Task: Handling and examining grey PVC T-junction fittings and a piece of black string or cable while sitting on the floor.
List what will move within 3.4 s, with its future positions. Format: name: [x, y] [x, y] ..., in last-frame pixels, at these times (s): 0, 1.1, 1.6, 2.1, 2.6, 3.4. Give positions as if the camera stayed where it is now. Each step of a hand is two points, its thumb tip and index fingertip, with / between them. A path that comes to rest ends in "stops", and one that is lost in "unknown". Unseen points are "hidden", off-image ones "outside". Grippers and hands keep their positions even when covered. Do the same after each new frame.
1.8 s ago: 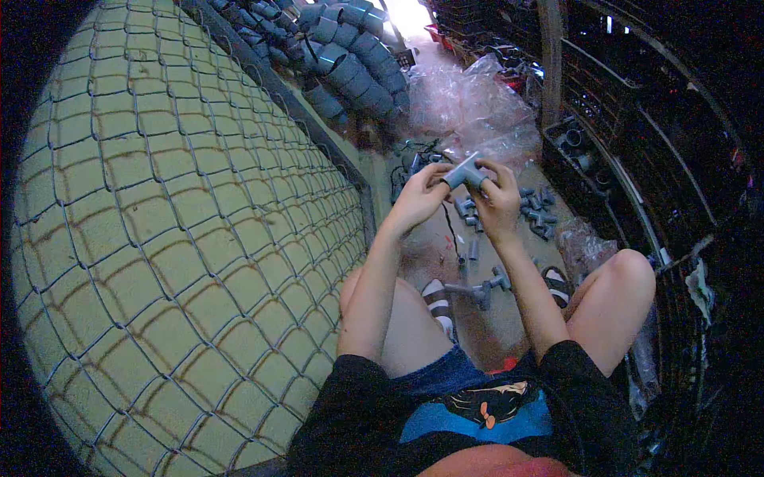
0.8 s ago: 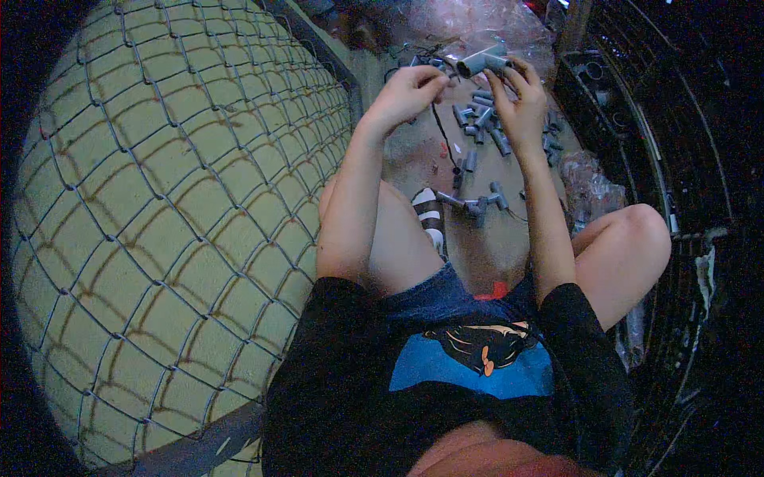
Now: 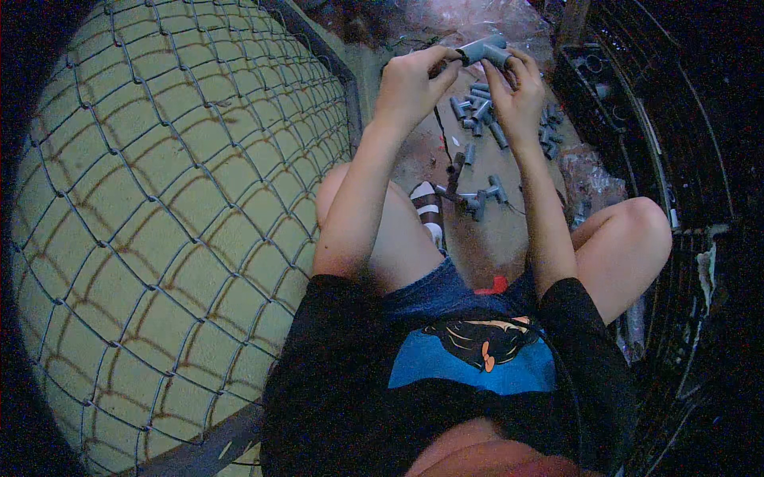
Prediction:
grey PVC T-fitting: [485, 50] [481, 47] [470, 52] [474, 53] [465, 50] [481, 58]
left hand: [458, 67]/[453, 54] [472, 68]/[476, 67] [459, 56]/[453, 63] [467, 60]/[456, 68] [463, 58]/[456, 66] [464, 54]/[455, 60]
right hand: [485, 64]/[497, 58] [487, 64]/[492, 57] [478, 73]/[476, 63] [490, 72]/[478, 69] [483, 69]/[477, 61] [485, 71]/[488, 65]

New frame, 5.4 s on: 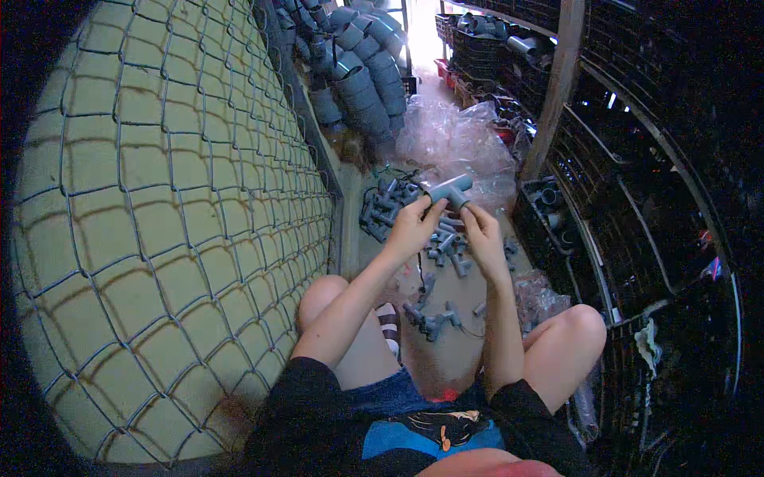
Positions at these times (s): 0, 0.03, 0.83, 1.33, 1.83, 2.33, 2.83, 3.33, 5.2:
grey PVC T-fitting: [451, 190] [452, 189] [477, 184] [468, 181] [465, 176] [453, 176] [447, 180] [456, 184] hidden
black cord strung with grey fittings: [430, 320] [430, 320] [426, 318] [428, 316] [430, 314] [428, 314] [426, 316] [424, 318] [422, 296]
left hand: [443, 204]/[443, 203] [443, 205]/[443, 204] [448, 210]/[444, 201] [448, 211]/[449, 201] [442, 204]/[450, 192] [438, 191]/[443, 189] [434, 188]/[439, 186] [446, 195]/[441, 194] [434, 234]/[436, 221]
right hand: [461, 210]/[453, 207] [462, 210]/[454, 207] [483, 200]/[484, 196] [480, 204]/[481, 198] [476, 200]/[477, 193] [459, 207]/[459, 199] [451, 207]/[455, 200] [465, 203]/[466, 198] [578, 184]/[560, 160]

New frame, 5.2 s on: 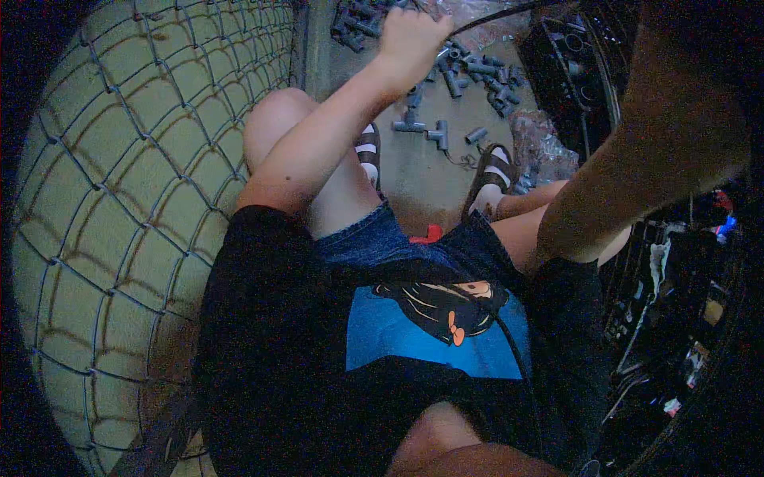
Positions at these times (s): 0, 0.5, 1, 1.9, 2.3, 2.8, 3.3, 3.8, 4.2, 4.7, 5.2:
grey PVC T-fitting: hidden hidden [369, 55] [331, 61] [393, 102] hidden hidden hidden hidden hidden hidden
black cord strung with grey fittings: [418, 113] [434, 118] [407, 111] [409, 105] [439, 140] [477, 157] [453, 149] [468, 149] [465, 153] [455, 158] [453, 158]
grey PVC T-fitting: hidden hidden hidden hidden hidden [441, 48] [417, 54] [407, 57] [434, 4] [430, 17] [446, 24]
left hand: [433, 39]/[437, 24] [491, 40]/[470, 63] outside outside [393, 7]/[394, 29] [497, 94]/[490, 115] [436, 84]/[426, 78] [422, 68]/[407, 64] outside outside/[409, 3] outside/[420, 8]

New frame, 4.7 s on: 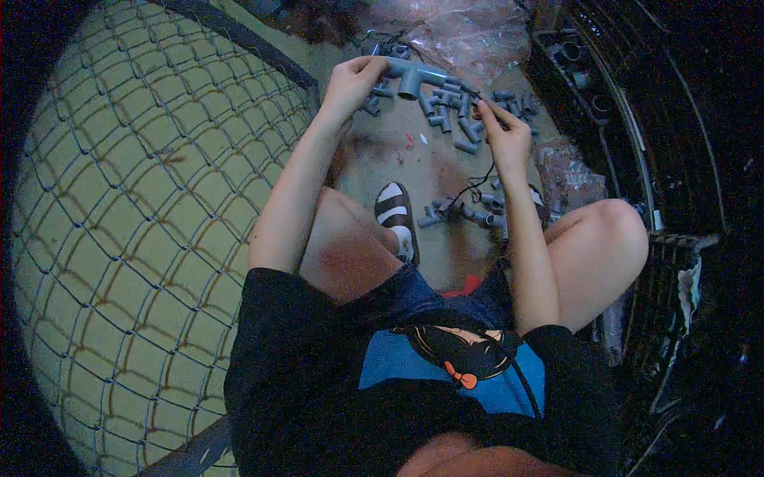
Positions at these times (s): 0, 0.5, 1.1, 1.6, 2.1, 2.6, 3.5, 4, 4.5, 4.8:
black cord strung with grey fittings: [466, 211] [464, 212] [462, 211] [474, 207] [473, 201] [456, 196] [460, 197] [464, 199] stops
grey PVC T-fitting: [413, 74] [425, 78] [438, 87] [449, 99] [455, 115] [464, 111] [473, 102] [462, 95] [463, 89] [478, 105]
left hand: [384, 59]/[388, 66] [399, 59]/[400, 68] [413, 65]/[414, 83] [418, 77]/[420, 86] [434, 88]/[435, 98] [454, 100]/[449, 85] [461, 112]/[467, 100] [448, 99]/[449, 89] [450, 100]/[446, 83] [458, 117]/[458, 108]
right hand: [481, 105]/[481, 101] [489, 114]/[491, 101] [487, 119]/[485, 103] [469, 131]/[469, 116] [455, 144]/[452, 132] [487, 116]/[476, 126] [494, 104]/[477, 103] [481, 118]/[484, 110] [479, 111]/[479, 112] [483, 114]/[484, 116]

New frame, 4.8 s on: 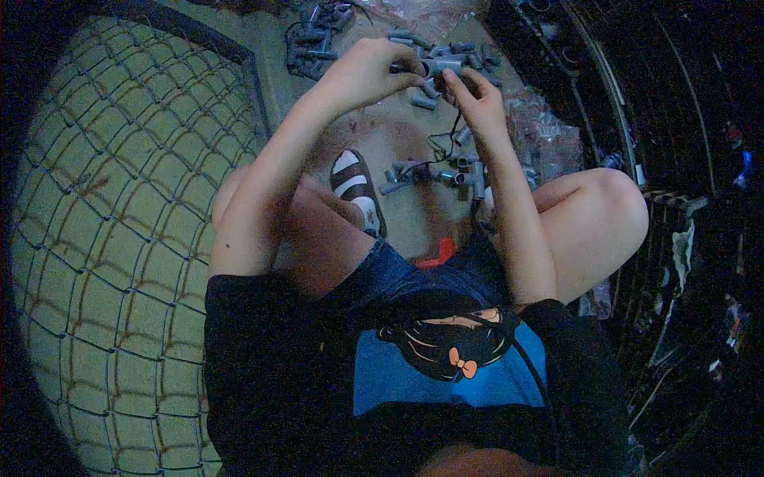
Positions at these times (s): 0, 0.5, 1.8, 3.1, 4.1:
black cord strung with grey fittings: [437, 174] [430, 176] [425, 172] [421, 174] [417, 188]
grey PVC T-fitting: [441, 66] [424, 61] [356, 181] [378, 141] [369, 142]
grey PVC T-fitting: hidden hidden hidden [416, 20] outside
left hand: [419, 81]/[417, 70] [409, 49]/[406, 34] [211, 80]/[232, 52] [348, 51]/[353, 28] [359, 18]/[352, 9]
right hand: [445, 74]/[444, 76] [441, 76]/[447, 68] [372, 192]/[364, 170] [418, 28]/[425, 21] [402, 15]/outside

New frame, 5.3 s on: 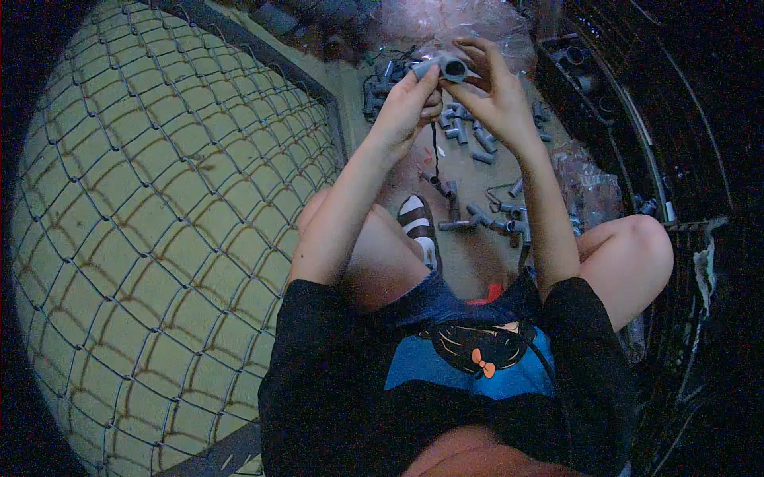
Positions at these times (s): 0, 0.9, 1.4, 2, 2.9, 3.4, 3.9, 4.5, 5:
black cord strung with grey fittings: [477, 218] [480, 221] [479, 216] [471, 218] [469, 222] [471, 218] [477, 218] [472, 215] [465, 209]
grey PVC T-fitting: [441, 186] [440, 190] [454, 175] [443, 177] [436, 180] [435, 178] [436, 176] [442, 171] [437, 160]
grey PVC T-fitting: [439, 69] [463, 60] [465, 53] [450, 59] [440, 69] [432, 67] [433, 69] [465, 45] [444, 47]
left hand: [433, 66]/[445, 73] [456, 86]/[439, 64] [442, 80]/[439, 66] [452, 79]/[461, 79] [439, 76]/[431, 80] [435, 80]/[426, 84] [437, 82]/[427, 86] [436, 73]/[434, 66] [428, 74]/[431, 64]
right hand: [451, 76]/[451, 52] [470, 72]/[479, 66] [478, 68]/[487, 51] [464, 75]/[470, 60] [455, 83]/[462, 82] [462, 83]/[451, 82] [446, 82]/[440, 84] [476, 62]/[478, 59] [472, 65]/[470, 61]

